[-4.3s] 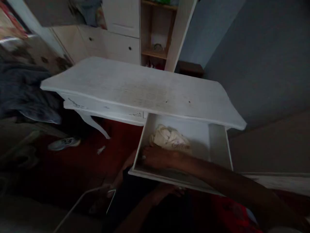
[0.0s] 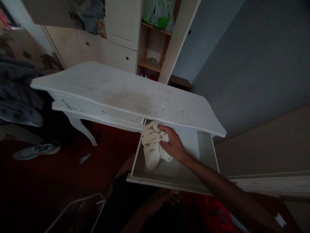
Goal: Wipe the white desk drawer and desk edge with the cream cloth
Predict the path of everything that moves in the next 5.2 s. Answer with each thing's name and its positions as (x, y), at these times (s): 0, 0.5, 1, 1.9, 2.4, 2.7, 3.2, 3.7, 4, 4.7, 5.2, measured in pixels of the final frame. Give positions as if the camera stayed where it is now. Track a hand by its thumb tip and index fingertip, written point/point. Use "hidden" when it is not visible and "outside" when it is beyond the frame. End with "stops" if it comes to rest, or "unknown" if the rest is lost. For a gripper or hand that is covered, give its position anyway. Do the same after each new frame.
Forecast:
cream cloth: (155, 144) (140, 157) (165, 171) (195, 147) (193, 144) (196, 151) (198, 149) (196, 172) (180, 165) (173, 142) (156, 137)
white desk drawer: (173, 157) (175, 152) (174, 154) (164, 159) (162, 159) (161, 160) (161, 158) (161, 156) (164, 156) (171, 156) (174, 156)
left hand: (172, 189)/(179, 193) (172, 190)/(179, 195) (173, 190)/(177, 191) (170, 187)/(173, 188) (171, 186)/(173, 188) (174, 183)/(175, 188) (170, 186)/(172, 188) (169, 187)/(173, 188) (169, 187)/(174, 186) (171, 188)/(175, 189) (171, 188)/(176, 189)
right hand: (162, 141)/(157, 128) (146, 158)/(133, 148) (169, 189)/(156, 178) (194, 146)/(192, 146) (191, 144)/(189, 143) (205, 152)/(199, 147) (214, 155)/(206, 143) (221, 192)/(200, 172) (192, 181)/(177, 164) (171, 146)/(174, 132) (149, 137)/(149, 126)

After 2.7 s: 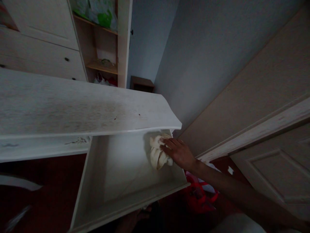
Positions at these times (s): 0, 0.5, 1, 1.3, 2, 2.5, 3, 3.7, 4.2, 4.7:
cream cloth: (160, 151) (163, 148) (163, 173) (146, 175) (138, 150) (116, 152) (112, 173) (145, 101) (146, 112) (151, 112)
white desk drawer: (128, 175) (128, 173) (127, 171) (130, 170) (137, 166) (141, 165) (139, 166) (141, 167) (140, 166) (138, 166)
left hand: (145, 195)/(149, 199) (141, 202)/(145, 201) (139, 205)/(145, 202) (138, 205)/(146, 199) (140, 206)/(148, 202) (141, 205)/(149, 201) (142, 205)/(149, 202) (141, 206)/(148, 202) (140, 205)/(148, 201) (139, 208)/(148, 203)
right hand: (167, 151)/(161, 147) (175, 149)/(167, 140) (184, 185)/(165, 174) (158, 188)/(140, 177) (136, 155)/(137, 139) (107, 156)/(105, 142) (108, 180)/(103, 178) (144, 99)/(144, 92) (146, 113)/(145, 106) (168, 108)/(170, 108)

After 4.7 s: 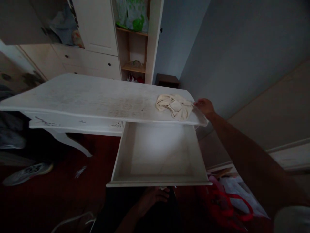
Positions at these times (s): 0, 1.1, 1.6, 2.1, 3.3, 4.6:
cream cloth: (174, 106) (174, 106) (174, 106) (174, 106) (174, 106) (168, 107)
white desk drawer: (159, 153) (161, 150) (160, 146) (160, 136) (159, 129) (159, 128)
left hand: (158, 187)/(165, 187) (160, 185)/(166, 186) (160, 173)/(167, 177) (162, 144)/(167, 150) (157, 127)/(162, 134) (109, 100)/(111, 100)
right hand: (194, 103)/(196, 102) (197, 106)/(195, 110) (197, 107)/(194, 111) (196, 108)/(195, 113) (197, 107)/(195, 113) (164, 107)/(168, 100)

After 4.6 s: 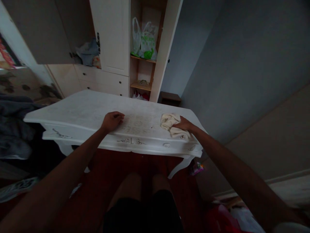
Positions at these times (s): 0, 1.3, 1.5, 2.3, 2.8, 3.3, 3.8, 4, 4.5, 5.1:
cream cloth: (174, 126) (133, 156) (136, 158) (170, 161) (186, 159) (160, 161) (139, 161) (159, 140) (169, 125) (172, 124)
right hand: (171, 125)/(174, 119) (131, 153)/(129, 151) (136, 155)/(133, 153) (178, 163)/(170, 154) (196, 159)/(195, 149) (169, 157)/(168, 146) (151, 159)/(148, 140) (172, 135)/(169, 117) (172, 124)/(172, 116) (192, 120)/(195, 114)

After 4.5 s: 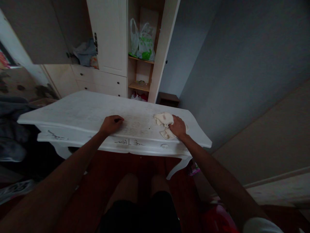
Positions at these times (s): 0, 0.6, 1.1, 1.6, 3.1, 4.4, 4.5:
white desk drawer: (163, 146) (163, 146) (163, 146) (163, 146) (166, 149) (171, 167) (171, 170)
left hand: (121, 120)/(124, 120) (122, 120)/(124, 120) (121, 120)/(123, 120) (121, 120)/(123, 120) (118, 120)/(118, 119) (137, 121)/(134, 115) (149, 119)/(145, 111)
right hand: (170, 124)/(170, 117) (190, 120)/(193, 115) (195, 124)/(195, 124) unknown

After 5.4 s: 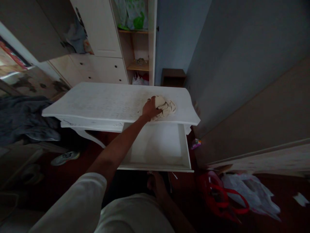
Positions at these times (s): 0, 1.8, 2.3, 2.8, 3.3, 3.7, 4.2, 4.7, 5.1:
cream cloth: (162, 107) (145, 136) (146, 133) (156, 133) (167, 134) (168, 136) (169, 152) (161, 154) (143, 151)
white desk drawer: (156, 146) (153, 151) (153, 148) (153, 148) (151, 150) (149, 150) (150, 148) (152, 149) (155, 150)
left hand: (160, 110)/(155, 98) (148, 136)/(141, 133) (142, 131)/(139, 125) (159, 129)/(158, 125) (175, 132)/(175, 127) (175, 137)/(176, 136) (181, 161)/(179, 151) (168, 161)/(166, 148) (142, 158)/(138, 146)
right hand: (152, 169)/(147, 174) (149, 174)/(148, 175) (149, 174)/(149, 175) (151, 172)/(149, 174) (150, 174)/(148, 175) (149, 173)/(147, 175) (149, 174)/(148, 175) (150, 174)/(148, 179) (152, 176)/(149, 176)

